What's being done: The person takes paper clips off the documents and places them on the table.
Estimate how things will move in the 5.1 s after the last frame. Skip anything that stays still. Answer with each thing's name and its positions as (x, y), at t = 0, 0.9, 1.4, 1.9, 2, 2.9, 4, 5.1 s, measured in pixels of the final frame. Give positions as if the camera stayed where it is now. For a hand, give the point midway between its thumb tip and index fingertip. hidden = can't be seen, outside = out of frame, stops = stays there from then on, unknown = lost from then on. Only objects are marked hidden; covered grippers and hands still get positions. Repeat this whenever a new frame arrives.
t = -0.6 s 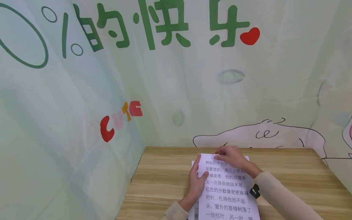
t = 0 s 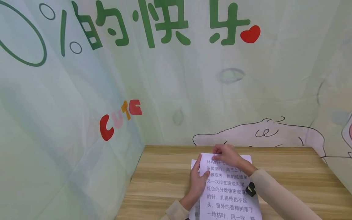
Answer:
pink paper clip: (213, 156) (214, 155) (214, 154) (217, 150) (217, 149) (229, 148) (247, 151) (258, 165)
right hand: (205, 156) (206, 154) (206, 153) (209, 148) (210, 147) (221, 147) (238, 151) (250, 165)

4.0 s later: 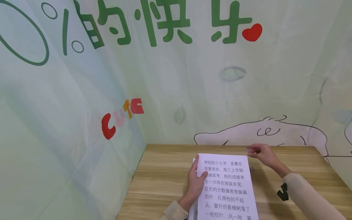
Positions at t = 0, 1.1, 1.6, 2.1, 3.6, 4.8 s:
pink paper clip: (248, 150) (260, 164) (257, 168) stops
printed paper document: (226, 188) (225, 188) (223, 188) (218, 189) (176, 186) (165, 187)
left hand: (195, 162) (194, 161) (192, 162) (188, 163) (153, 162) (145, 160)
right hand: (239, 150) (251, 164) (248, 167) stops

